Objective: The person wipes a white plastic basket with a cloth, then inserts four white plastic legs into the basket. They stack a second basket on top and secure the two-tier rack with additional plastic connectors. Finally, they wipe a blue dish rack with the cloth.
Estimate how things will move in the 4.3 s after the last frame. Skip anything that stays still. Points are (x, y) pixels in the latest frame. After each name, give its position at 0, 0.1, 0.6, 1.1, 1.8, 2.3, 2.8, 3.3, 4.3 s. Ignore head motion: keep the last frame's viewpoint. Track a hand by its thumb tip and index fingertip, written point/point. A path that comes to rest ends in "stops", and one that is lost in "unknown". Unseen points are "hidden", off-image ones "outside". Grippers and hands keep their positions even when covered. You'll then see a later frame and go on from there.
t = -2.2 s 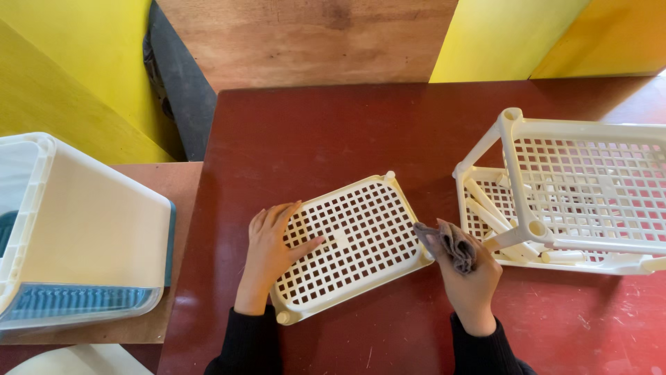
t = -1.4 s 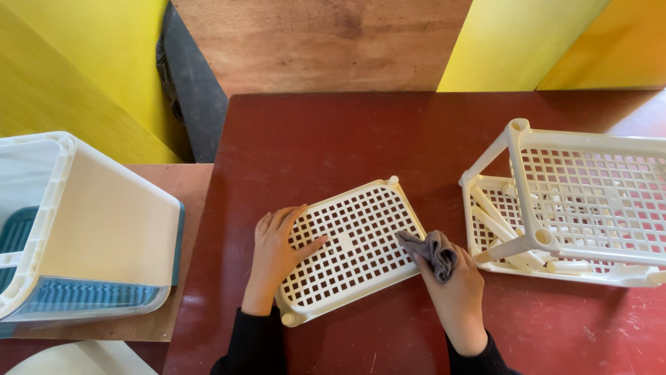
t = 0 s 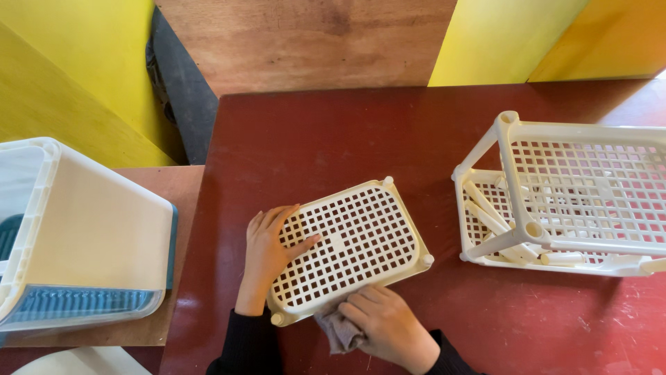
white plastic basket: (337, 244) (339, 241) (348, 228) (344, 227) (354, 200) (371, 213) (371, 212) (367, 208) (324, 202)
grey cloth: (339, 328) (338, 330) (384, 285) (345, 317) (401, 274) (368, 290) (371, 292) (371, 290) (356, 274)
left hand: (318, 239)/(296, 208) (318, 235)/(294, 206) (317, 236)/(289, 207) (314, 232)/(287, 206) (309, 239)/(305, 229) (343, 249)/(346, 229) (324, 237)/(336, 219) (317, 240)/(338, 218) (285, 228)/(303, 205)
right hand: (342, 328)/(343, 309) (345, 334)/(340, 307) (369, 293)/(365, 277) (336, 343)/(330, 324) (387, 276)/(398, 265) (362, 313)/(353, 290) (359, 307)/(349, 287) (355, 303)/(348, 285) (358, 272)/(350, 257)

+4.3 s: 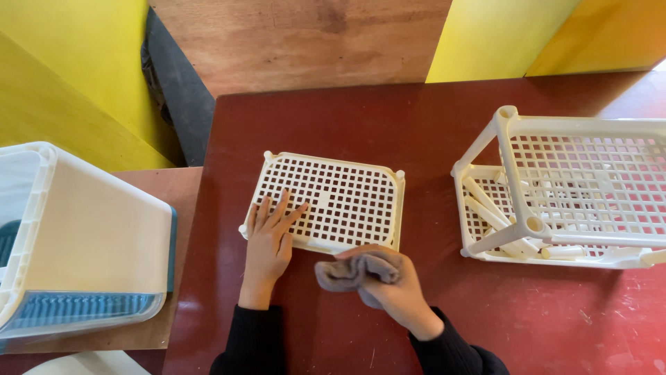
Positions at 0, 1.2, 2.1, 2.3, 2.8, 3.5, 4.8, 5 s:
grey cloth: (356, 274) (352, 240) (354, 244) (345, 253) (327, 266) (326, 272) (419, 256) (415, 257)
left hand: (284, 227)/(302, 204) (331, 259)/(332, 248) (328, 254)/(331, 246) (325, 248)/(325, 237) (322, 253)/(326, 231) (320, 247)/(327, 219) stops
right hand: (358, 272)/(349, 257) (354, 242)/(352, 226) (344, 257)/(355, 231) (347, 258)/(352, 243) (343, 268)/(337, 247) (341, 263)/(338, 247) (403, 253)/(405, 246) (396, 254)/(405, 243)

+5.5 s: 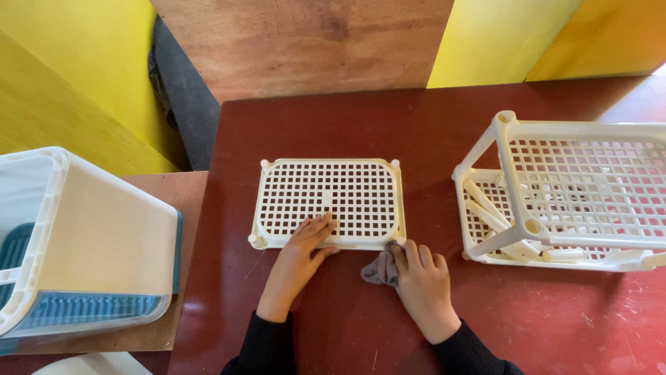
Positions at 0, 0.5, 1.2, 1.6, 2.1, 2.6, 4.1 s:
white plastic basket: (327, 201) (327, 204) (343, 229) (345, 229) (344, 227) stops
grey cloth: (383, 268) (408, 245) (351, 238) (374, 225) (397, 216) (379, 223) (367, 256)
left hand: (336, 251)/(335, 220) (337, 250)/(336, 223) (323, 238)/(313, 212) (324, 238)/(313, 213) (321, 237)/(313, 212) (317, 241)/(314, 213) (348, 279)/(345, 230)
right hand: (398, 265)/(399, 247) (393, 247)/(399, 228) (354, 253)/(341, 227) (367, 240)/(365, 215) (391, 229)/(390, 204) (375, 234)/(367, 213) (360, 256)/(366, 241)

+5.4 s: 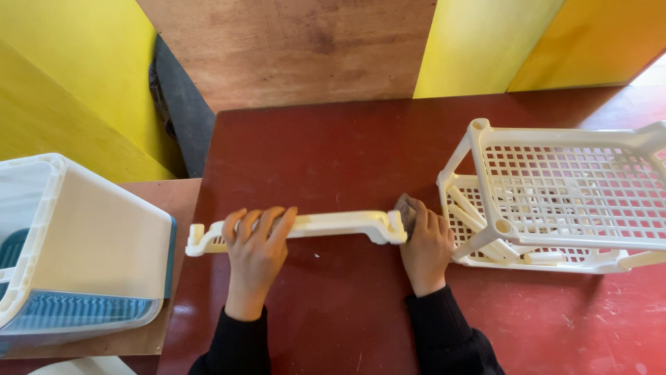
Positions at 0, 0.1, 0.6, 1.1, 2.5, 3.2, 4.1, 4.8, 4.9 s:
white plastic basket: (299, 228) (295, 228) (285, 236) (295, 234) (314, 202) (322, 211) stops
grey cloth: (407, 213) (406, 224) (410, 231) (416, 225) (412, 198) stops
two-tier white plastic rack: (560, 198) (560, 198) (560, 198) (560, 198) (575, 211) (524, 265) (549, 283) stops
white plastic leg: hidden hidden hidden hidden hidden hidden hidden outside (523, 367)
left hand: (277, 222)/(290, 209) (277, 211)/(288, 196) (278, 196)/(278, 187) (324, 280)/(322, 242) (316, 249)/(337, 231) (379, 313)/(395, 290) (396, 319)/(403, 277) (404, 320)/(401, 286) (400, 318)/(397, 282)
right hand: (402, 228)/(416, 199) (397, 234)/(410, 196) (377, 244)/(373, 237) (368, 237)/(374, 240) (460, 272)/(465, 258) (456, 320)/(468, 297) (510, 290)/(509, 276) outside/(527, 374) (531, 374)/(522, 344)

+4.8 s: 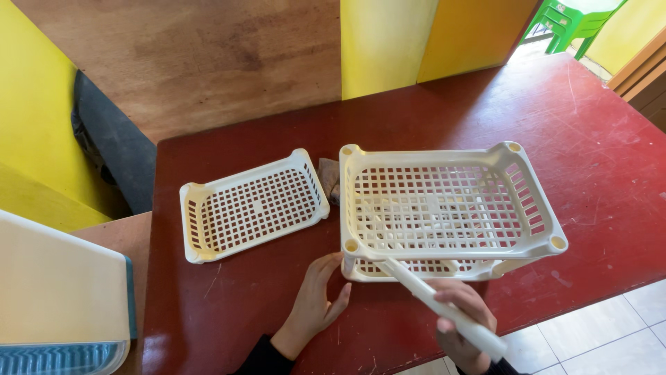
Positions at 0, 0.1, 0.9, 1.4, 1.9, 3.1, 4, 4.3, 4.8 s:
two-tier white plastic rack: (442, 214) (442, 214) (448, 210) (451, 212) (440, 210) (459, 229) (456, 227) (451, 228) (450, 226)
white plastic leg: (442, 307) (436, 285) (370, 218) (334, 206) (345, 224) (347, 215) (343, 229) (329, 237) (338, 240)
left hand: (350, 285)/(339, 254) (346, 284)/(336, 253) (363, 251)/(353, 227) (349, 241)/(345, 220) (341, 247)/(351, 236) (344, 230)/(341, 204) (358, 241)/(356, 217) (335, 254)/(349, 236) (370, 243)/(358, 245)
right hand: (441, 325)/(441, 291) (440, 287)/(433, 268) (343, 219)/(361, 220) (344, 244)/(345, 222) (338, 252)/(343, 229) (347, 251)/(355, 222) (343, 255)/(343, 228) (336, 264)/(334, 247) (343, 264)/(339, 243)

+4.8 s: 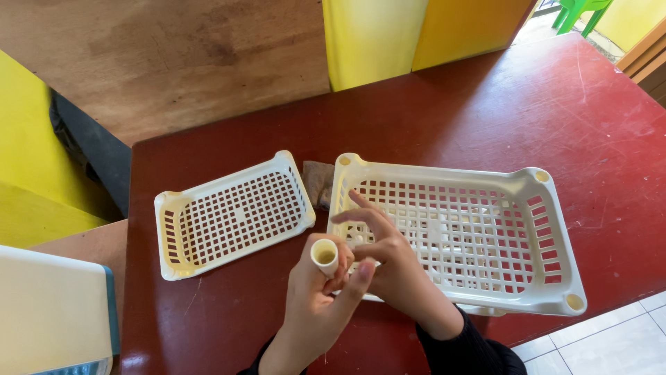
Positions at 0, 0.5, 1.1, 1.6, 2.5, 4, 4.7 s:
two-tier white plastic rack: (447, 235) (440, 237) (435, 239) (434, 240) (394, 226) (387, 240) (402, 237)
white plastic leg: (326, 259) (301, 281) (304, 286) (293, 281) (263, 162) (311, 100) (311, 100)
white plastic leg: hidden hidden hidden hidden (369, 359) (564, 307) (532, 340)
left hand: (361, 262)/(348, 263) (326, 307)/(308, 310) (327, 300)/(322, 304) (309, 279)/(310, 290) (285, 169)/(251, 151) (319, 204)/(331, 235) outside/(540, 317)
right hand: (333, 281)/(328, 260) (323, 320)/(321, 213) (328, 314)/(312, 217) (382, 313)/(379, 306) (384, 335)/(384, 319) (511, 294)/(507, 302) (475, 325)/(501, 330)

